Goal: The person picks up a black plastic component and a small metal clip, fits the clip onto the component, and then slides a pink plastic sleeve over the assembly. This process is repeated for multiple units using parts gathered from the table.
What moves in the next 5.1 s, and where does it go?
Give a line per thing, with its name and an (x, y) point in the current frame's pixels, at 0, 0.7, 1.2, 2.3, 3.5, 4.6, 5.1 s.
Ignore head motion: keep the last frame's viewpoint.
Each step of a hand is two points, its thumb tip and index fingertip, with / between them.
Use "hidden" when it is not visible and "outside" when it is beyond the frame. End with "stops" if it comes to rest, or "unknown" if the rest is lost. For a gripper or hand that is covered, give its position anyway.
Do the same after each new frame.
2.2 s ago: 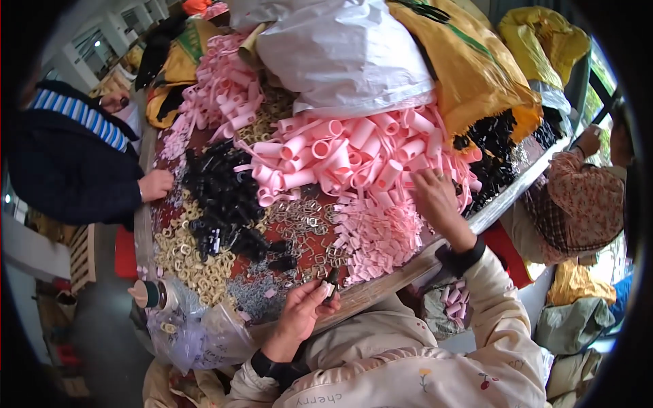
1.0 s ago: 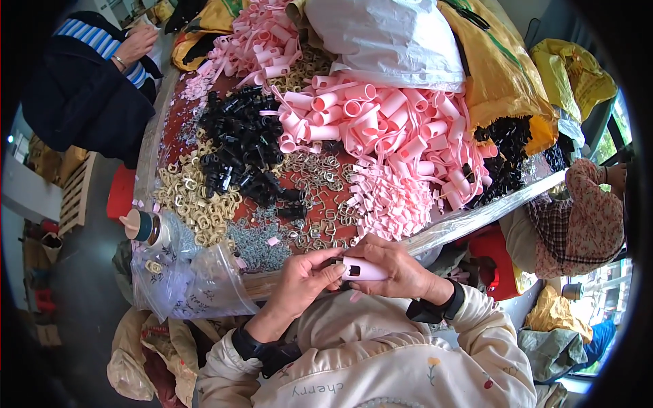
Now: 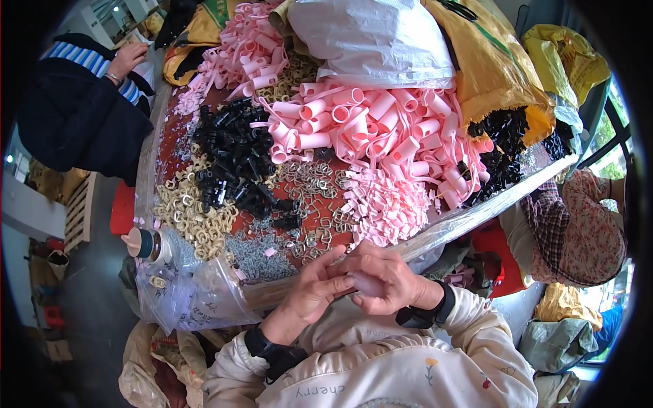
black plastic component: (287, 221) (278, 237) (272, 248) (278, 261) (287, 266) (309, 259) (329, 252)
small metal clip: hidden hidden hidden hidden (314, 261) (331, 252) (337, 258)
left hand: (348, 279)/(348, 248) (293, 222)/(291, 204) (248, 249)/(259, 243) (263, 266)/(275, 255) (304, 268)/(305, 258) (325, 262)/(326, 253) (316, 255)/(328, 243)
right hand: (357, 301)/(345, 269) (439, 286)/(440, 275) (316, 252)/(308, 245) (324, 243)/(317, 232) (319, 253)/(318, 249) (334, 257)/(333, 260) (345, 267)/(342, 257)

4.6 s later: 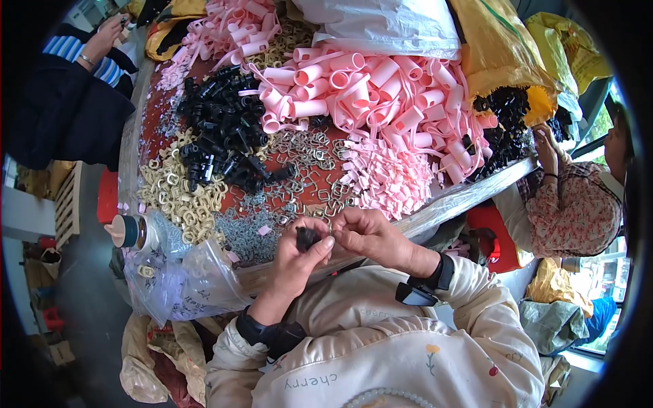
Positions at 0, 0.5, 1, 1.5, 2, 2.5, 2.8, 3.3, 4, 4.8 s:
black plastic component: (307, 239) (330, 230) (333, 241) (300, 229) (295, 228) (303, 218) (304, 218) (315, 228) (329, 240) (251, 244)
small metal clip: hidden hidden hidden hidden hidden (321, 230) (323, 227) (336, 230) (336, 246) hidden
left hand: (326, 241)/(326, 231) (315, 234)/(327, 220) (325, 251)/(335, 239) (292, 242)/(303, 233) (287, 240)/(295, 232) (292, 231)/(300, 222) (290, 230)/(302, 219) (302, 240)/(310, 229) (317, 251)/(328, 238) (248, 256)/(254, 246)
right hand: (336, 236)/(334, 239) (348, 246)/(344, 236) (343, 256)/(339, 250) (315, 208)/(312, 199) (324, 175)/(324, 170) (326, 220)/(321, 221) (334, 231)/(330, 226) (343, 230)/(342, 233) (344, 252)/(346, 245) (246, 207)/(239, 203)

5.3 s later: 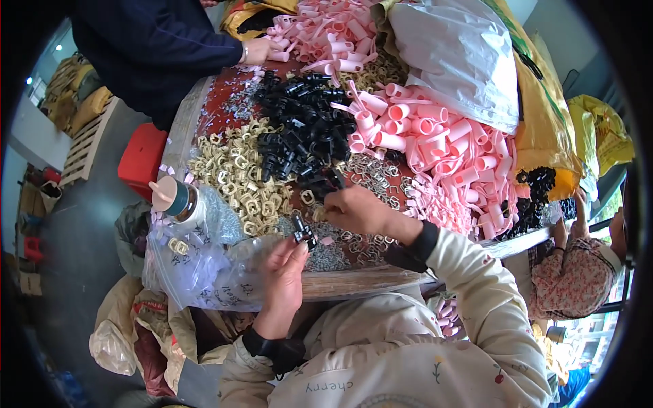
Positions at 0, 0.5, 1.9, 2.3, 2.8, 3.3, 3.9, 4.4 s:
black plastic component: (303, 231) (370, 236) (378, 257) (368, 248) (403, 252) (400, 256) stops
beige plastic ring: hidden (383, 247) (377, 261) (367, 252) (382, 256) (396, 259) (390, 255) hidden
pink plastic sleeve: hidden hidden hidden hidden hidden hidden (489, 201) (494, 214)
left hand: (302, 246)/(303, 234) (361, 246)/(365, 236) (370, 262)/(377, 256) (365, 254)/(369, 247) (394, 261)/(399, 257) (397, 253)/(398, 255) (390, 251)/(394, 245) (385, 253)/(390, 242)
right hand: (332, 217)/(333, 212) (390, 255)/(389, 243) (410, 222)/(409, 217) (406, 228)/(404, 224) (410, 272)/(416, 262) (490, 222)/(498, 214) (485, 218)/(498, 202) (509, 209)/(494, 200)

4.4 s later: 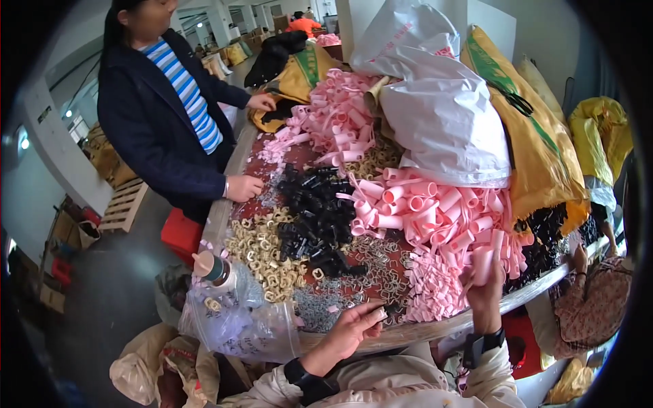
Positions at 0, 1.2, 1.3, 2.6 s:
pink plastic sleeve: (482, 265) (404, 327) (406, 330) (470, 339)
left hand: (374, 312)/(380, 303) (395, 327)/(388, 292) (396, 328)/(388, 291) (391, 308)/(383, 275)
right hand: (496, 257)/(481, 252) (400, 339)/(396, 306) (400, 345)/(395, 307) (461, 353)/(461, 331)

